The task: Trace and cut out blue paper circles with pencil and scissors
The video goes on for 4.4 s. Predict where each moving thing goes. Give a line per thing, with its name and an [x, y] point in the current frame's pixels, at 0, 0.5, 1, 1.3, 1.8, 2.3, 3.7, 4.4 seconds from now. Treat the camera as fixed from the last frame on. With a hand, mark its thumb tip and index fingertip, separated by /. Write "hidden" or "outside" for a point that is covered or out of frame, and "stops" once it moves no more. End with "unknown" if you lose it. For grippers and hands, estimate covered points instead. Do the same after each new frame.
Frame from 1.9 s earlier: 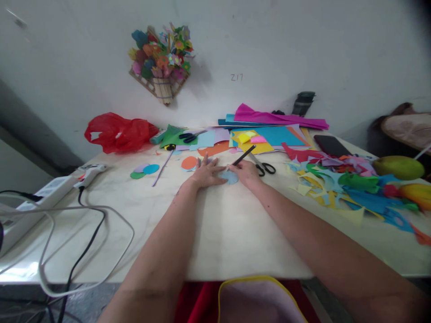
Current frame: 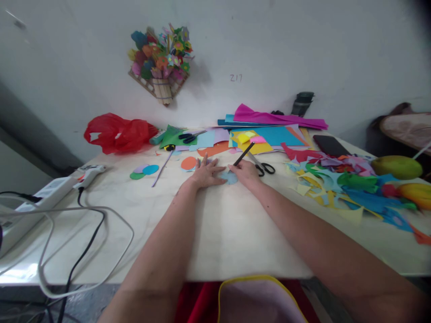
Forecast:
black pencil: [241, 157] [249, 154] [254, 151] [245, 152] [233, 164] stops
light blue paper circle: [229, 178] [229, 178] [232, 178] [227, 164] [225, 164] [225, 164] [227, 169] [228, 169]
right hand: [229, 165]/[231, 168] [234, 160]/[234, 163] [241, 157]/[239, 158] [239, 162]/[242, 162] [239, 158]/[238, 164] [231, 164]/[232, 166] stops

